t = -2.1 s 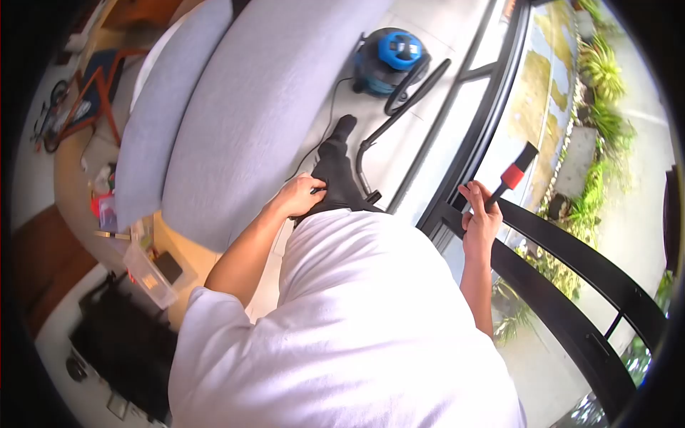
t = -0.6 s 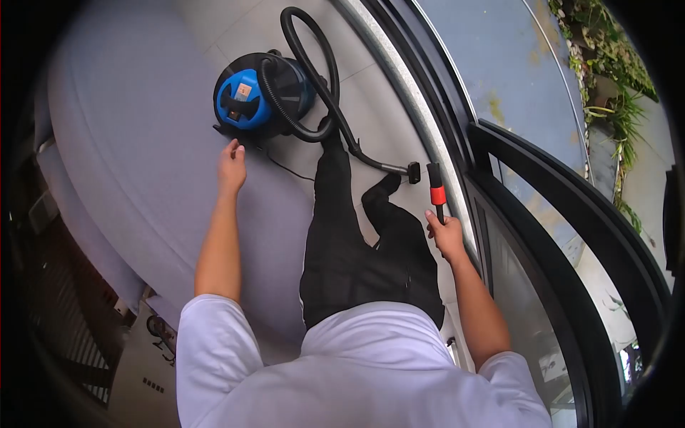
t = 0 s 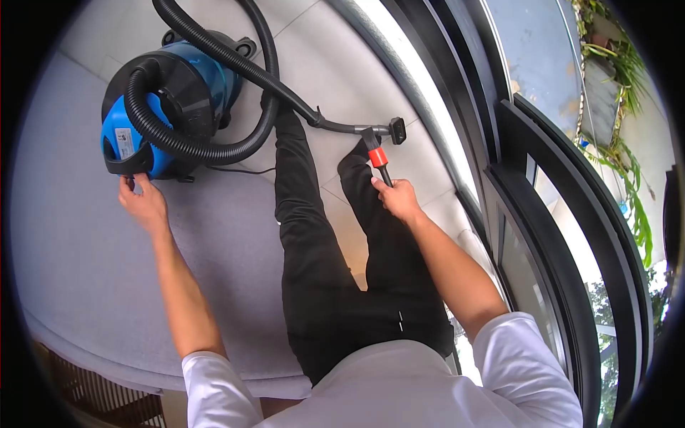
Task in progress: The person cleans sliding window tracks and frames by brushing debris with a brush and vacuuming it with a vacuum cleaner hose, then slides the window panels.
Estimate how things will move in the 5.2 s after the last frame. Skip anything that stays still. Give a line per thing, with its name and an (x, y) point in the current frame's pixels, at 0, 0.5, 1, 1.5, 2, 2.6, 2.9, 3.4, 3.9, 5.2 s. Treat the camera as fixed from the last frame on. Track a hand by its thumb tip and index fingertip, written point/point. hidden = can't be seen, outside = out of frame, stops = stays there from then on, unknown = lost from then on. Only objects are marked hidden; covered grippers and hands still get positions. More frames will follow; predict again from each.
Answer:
black detailing brush with red collar: (379, 159) (375, 156) (404, 145) (392, 146) (389, 108) (446, 178) (528, 176) (520, 150) (525, 113) (536, 187)
black vacuum hose with curved handle: (310, 116) (310, 116) (312, 148) (321, 233) (298, 197) (517, 206) (542, 202) (546, 173) (544, 94) (553, 175)
small T-shaped vacuum nozzle attachment: (394, 131) (394, 131) (377, 121) (371, 127) (371, 104) (406, 98) stops
left hand: (137, 170)/(123, 173) (307, 151)/(301, 140) (325, 160)/(321, 155) (308, 260)/(297, 218) (303, 264)/(258, 242) (508, 235)/(461, 197) (542, 223)/(490, 186) (543, 202)/(491, 154) (564, 131)/(491, 82) (558, 205)/(496, 145)
right hand: (373, 179)/(382, 198) (366, 172)/(368, 183) (389, 146)/(392, 157) (359, 143)/(355, 156) (360, 103)/(354, 114) (438, 213)/(438, 207) (517, 203)/(517, 194) (514, 173)/(510, 166) (520, 169)/(517, 137) (534, 217)/(526, 213)

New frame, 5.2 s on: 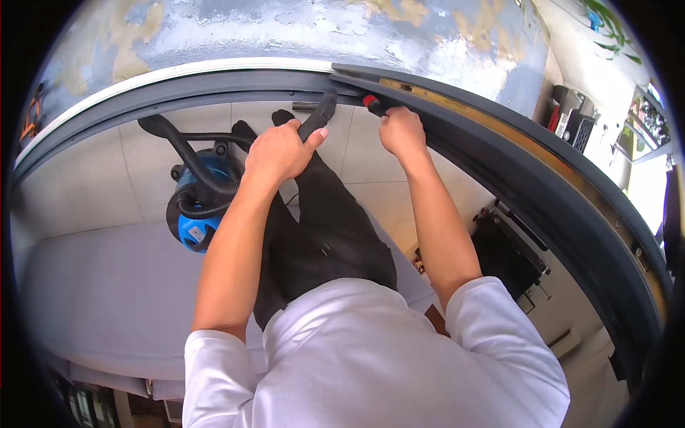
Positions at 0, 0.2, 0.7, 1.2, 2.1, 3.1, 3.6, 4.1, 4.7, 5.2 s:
black detailing brush with red collar: (372, 104) (352, 103) (381, 102) (333, 89) (296, 79) (447, 98) (307, 91) (313, 64) (307, 58) (342, 67)
black vacuum hose with curved handle: (314, 123) (323, 124) (313, 122) (281, 125) (235, 99) (190, 105) (190, 108) (189, 109) (257, 93) (273, 88)
left hand: (325, 131)/(293, 135) (333, 132)/(301, 135) (322, 130)/(294, 134) (290, 134)/(267, 149) (239, 104)/(219, 112) (190, 112)/(182, 124) (192, 115)/(181, 125) (191, 112)/(180, 119) (259, 97)/(244, 98) (274, 76)/(273, 98)
right hand: (385, 120)/(387, 120) (374, 122)/(377, 119) (390, 124)/(392, 122) (345, 111)/(349, 108) (306, 106)/(310, 105) (496, 201)/(505, 165) (346, 121)/(355, 121) (332, 54)/(339, 51) (333, 51)/(340, 48) (385, 75)/(391, 71)

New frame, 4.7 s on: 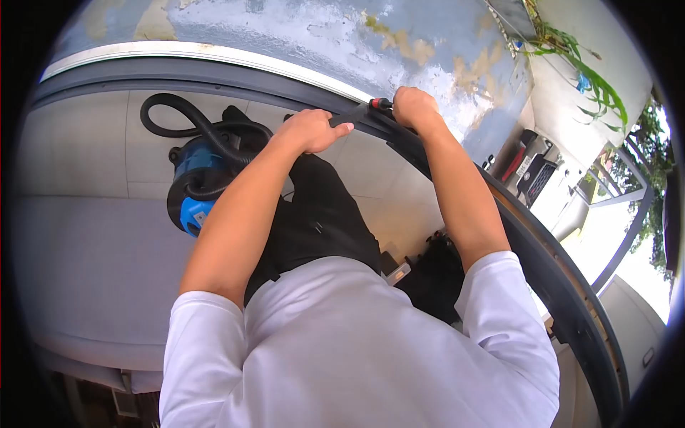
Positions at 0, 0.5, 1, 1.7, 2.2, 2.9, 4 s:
black detailing brush with red collar: (380, 104) (418, 132) (553, 276) (588, 349) (598, 393) hidden hidden
black vacuum hose with curved handle: (340, 120) (352, 119) (490, 219) (547, 293) (566, 318) (605, 391) hidden
left hand: (350, 127)/(319, 116) (364, 115)/(341, 124) (491, 229)/(455, 226) (541, 308)/(511, 299) (559, 331)/(536, 320) (598, 401)/(591, 386) unknown
right hand: (403, 109)/(404, 105) (444, 148)/(445, 145) (554, 313)/(557, 306) (599, 362)/(604, 356) (595, 410)/(601, 406) unknown

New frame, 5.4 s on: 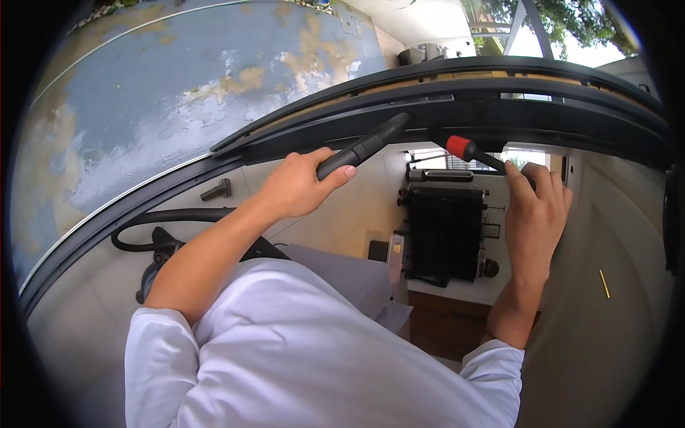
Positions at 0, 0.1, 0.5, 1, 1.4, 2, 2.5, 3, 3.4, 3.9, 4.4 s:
black detailing brush with red collar: (462, 148) (459, 145) (400, 140) (262, 157) (213, 167) (192, 173) (160, 184) (163, 176) (126, 196) (130, 188) (105, 211)
black vacuum hose with curved handle: (347, 158) (331, 162) (308, 178) (201, 188) (188, 193) (158, 208) (124, 231) (117, 225) (96, 239) (87, 245) (77, 257)
left hand: (344, 174)/(326, 175) (338, 174)/(319, 178) (310, 188)/(295, 187) (209, 193)/(196, 202) (194, 197)/(181, 214) (163, 212)/(154, 230) (125, 234)/(122, 252) (117, 227)/(117, 247) (101, 236)/(103, 258) (90, 238)/(98, 262) (76, 256)/(84, 277)
right hand: (519, 183)/(511, 164) (514, 181)/(507, 162) (453, 158)/(446, 144) (291, 166)/(293, 162) (239, 175)/(238, 172) (213, 179)/(213, 177) (174, 191)/(176, 188) (173, 187)/(173, 184) (149, 197)/(150, 194) (144, 183)/(146, 182) (120, 205)/(121, 202)

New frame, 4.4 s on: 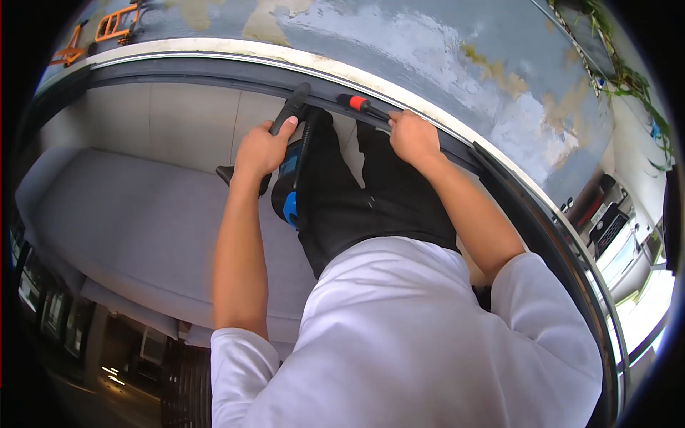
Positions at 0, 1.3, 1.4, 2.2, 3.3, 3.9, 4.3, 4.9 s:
black detailing brush with red collar: (361, 104) (238, 92) (258, 91) (210, 83) (275, 63) (304, 81) (232, 68) (209, 91)
black vacuum hose with curved handle: (287, 113) (200, 118) (199, 116) (180, 106) (220, 88) (229, 97) (178, 108) (149, 116)
left hand: (291, 118)/(275, 135) (204, 114)/(205, 137) (202, 115)/(203, 138) (185, 105)/(184, 128) (226, 89)/(218, 117) (231, 97)/(219, 118) (175, 107)/(176, 128) (144, 120)/(151, 134)
right hand: (387, 122)/(386, 116) (272, 110)/(273, 98) (288, 113)/(288, 99) (242, 97)/(246, 92) (309, 92)/(304, 76) (327, 101)/(324, 90) (255, 78)/(255, 71) (220, 104)/(222, 92)

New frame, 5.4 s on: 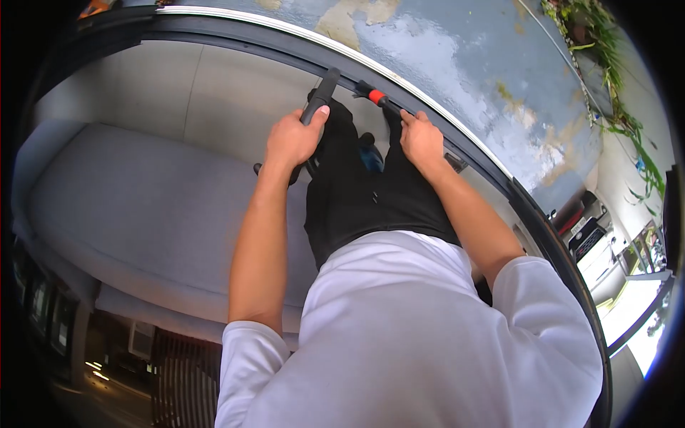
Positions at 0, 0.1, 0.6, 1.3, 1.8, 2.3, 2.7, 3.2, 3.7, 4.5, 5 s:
black detailing brush with red collar: (379, 98) (329, 74) (315, 49) (344, 60) (330, 41) (295, 59) (286, 44) (230, 29) (212, 25) (158, 18) (149, 29)
black vacuum hose with curved handle: (317, 103) (301, 96) (288, 80) (273, 64) (258, 62) (215, 67) (213, 60) (184, 55) (158, 59) (127, 62) (128, 71)
left hand: (322, 107)/(304, 126) (312, 99)/(296, 120) (301, 86)/(286, 105) (275, 60)/(267, 91) (257, 65)/(252, 94) (214, 66)/(220, 92) (209, 54)/(212, 78) (180, 53)/(184, 76) (156, 58)/(164, 82) (127, 57)/(140, 79) (128, 65)/(141, 87)
right hand: (401, 123)/(398, 110) (367, 101)/(361, 88) (350, 71)/(348, 62) (370, 79)/(363, 66) (353, 54)/(346, 44) (325, 68)/(319, 59) (311, 62)/(310, 54) (258, 39)/(257, 32) (234, 31)/(230, 22) (179, 20)/(178, 16) (166, 29)/(169, 25)

